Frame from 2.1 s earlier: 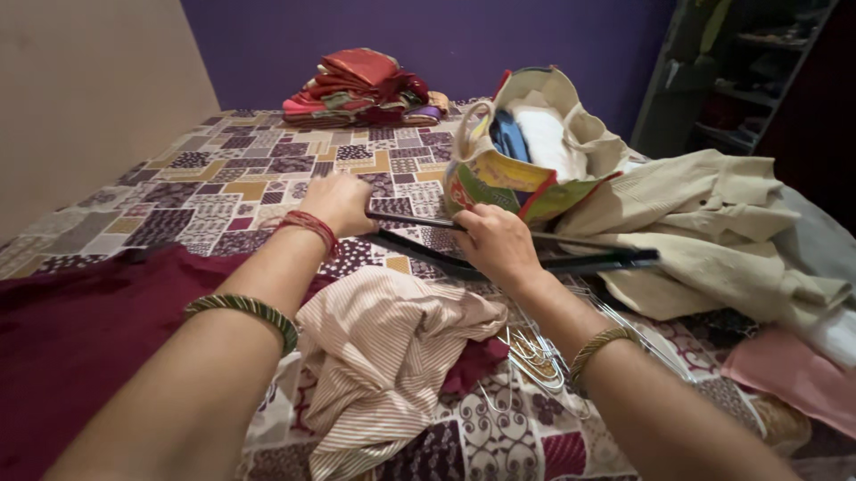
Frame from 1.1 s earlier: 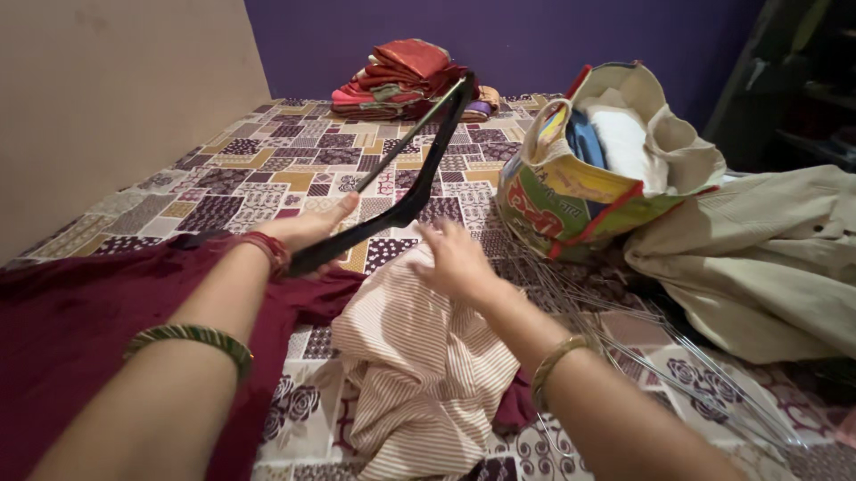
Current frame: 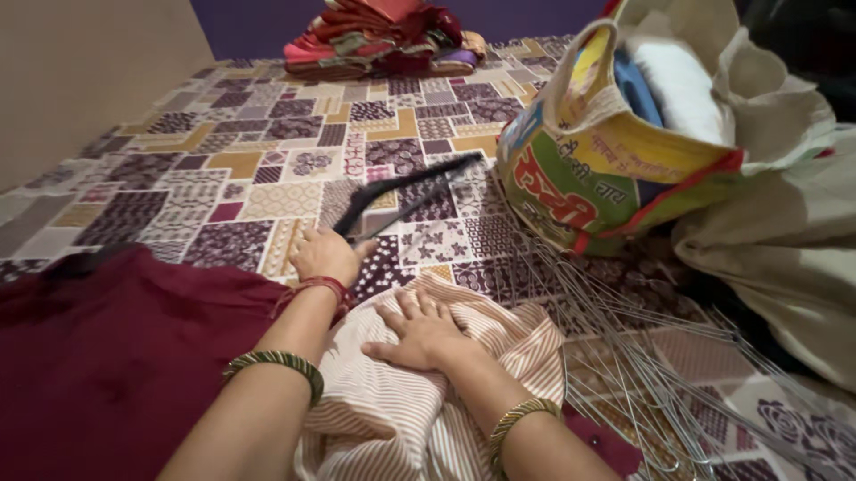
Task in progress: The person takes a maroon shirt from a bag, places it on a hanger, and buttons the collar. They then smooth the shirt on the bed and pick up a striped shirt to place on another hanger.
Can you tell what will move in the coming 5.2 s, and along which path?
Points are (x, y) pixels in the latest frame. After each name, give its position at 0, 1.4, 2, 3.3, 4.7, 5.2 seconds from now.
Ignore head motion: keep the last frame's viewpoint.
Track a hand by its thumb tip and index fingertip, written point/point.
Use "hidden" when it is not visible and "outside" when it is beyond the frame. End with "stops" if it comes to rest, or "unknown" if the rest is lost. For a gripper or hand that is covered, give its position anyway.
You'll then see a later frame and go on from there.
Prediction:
black plastic hanger: (399, 191) (361, 227) stops
beige striped shirt: (428, 381) (421, 384) (395, 396) outside (227, 453) outside
left hand: (373, 243)/(318, 231) (369, 291)/(358, 282) (408, 152)/(340, 85) (377, 170)/(355, 151) outside/(4, 70) outside
right hand: (365, 350)/(382, 304) (431, 330)/(437, 304) (458, 223)/(445, 228) (466, 112)/(437, 124) outside outside

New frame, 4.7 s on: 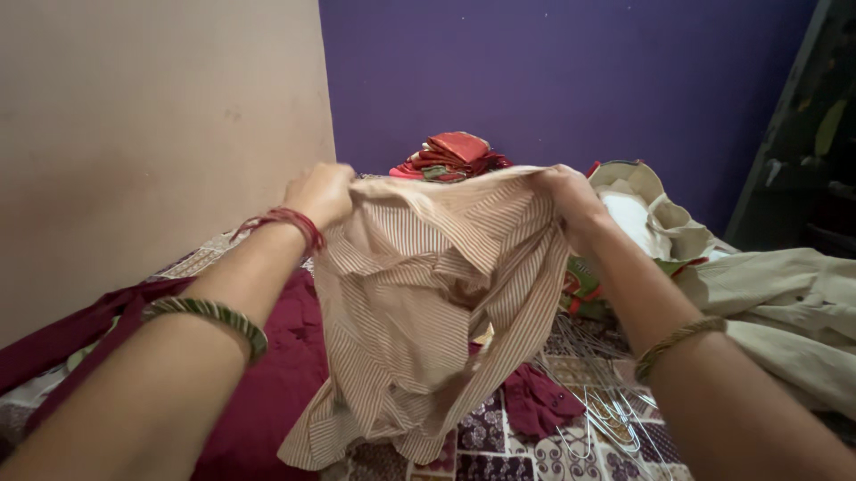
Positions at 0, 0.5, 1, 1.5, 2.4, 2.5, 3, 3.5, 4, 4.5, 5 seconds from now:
beige striped shirt: (421, 301) (422, 303) (452, 242) (506, 215) (474, 334) (473, 347) (447, 388) (442, 404) (444, 407) (451, 410) (465, 421)
left hand: (348, 196)/(348, 190) (375, 239)/(371, 210) (362, 66)/(354, 52) outside (403, 247)/(407, 233) (406, 285)/(406, 265) (421, 310)/(409, 293) (406, 332)/(400, 317) (440, 354)/(428, 324) (464, 338)/(451, 333) (497, 348)/(490, 347)
right hand: (539, 178)/(530, 177) (556, 177)/(552, 167) (610, 111)/(590, 105) (676, 22)/outside (577, 228)/(573, 211) (560, 263)/(556, 252) (485, 316)/(490, 311) (478, 333)/(479, 319) (451, 344)/(462, 322) (478, 341)/(475, 333) (533, 364)/(540, 357)

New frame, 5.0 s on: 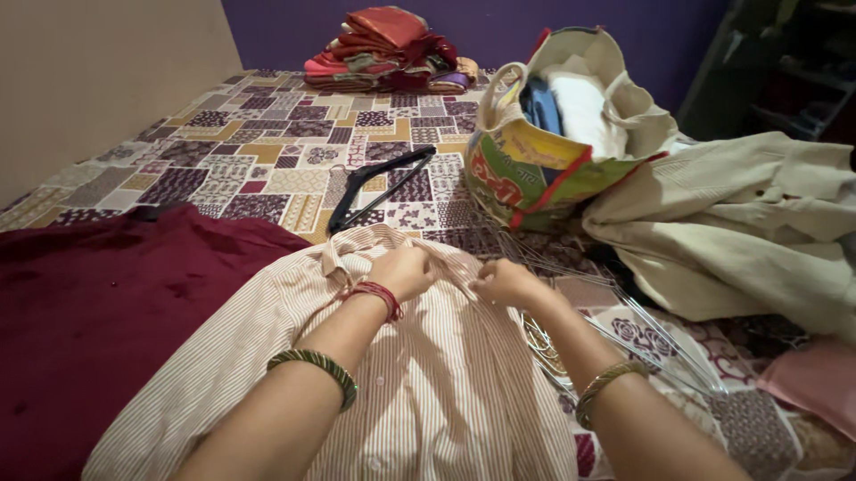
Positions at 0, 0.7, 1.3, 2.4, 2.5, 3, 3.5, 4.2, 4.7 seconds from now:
metal wire hanger: hidden hidden hidden (553, 287) (562, 294) (574, 280) (570, 281) (527, 289) (544, 270)
metal wire hanger: hidden hidden hidden (484, 269) (485, 272) (505, 257) (513, 259) hidden hidden
left hand: (430, 276)/(422, 275) (415, 312)/(412, 288) (449, 288)/(466, 257) (449, 332)/(441, 308) (445, 329)/(443, 305) (428, 328)/(450, 316) (460, 301)/(455, 280) (473, 299)/(470, 296) (488, 280)/(485, 279)
right hand: (473, 288)/(482, 278) (450, 300)/(440, 293) (488, 291)/(475, 285) (501, 296)/(498, 290) (504, 294)/(503, 287) (510, 292)/(515, 281) (499, 283)/(508, 278) (496, 295)/(510, 287) (512, 278)/(518, 268)

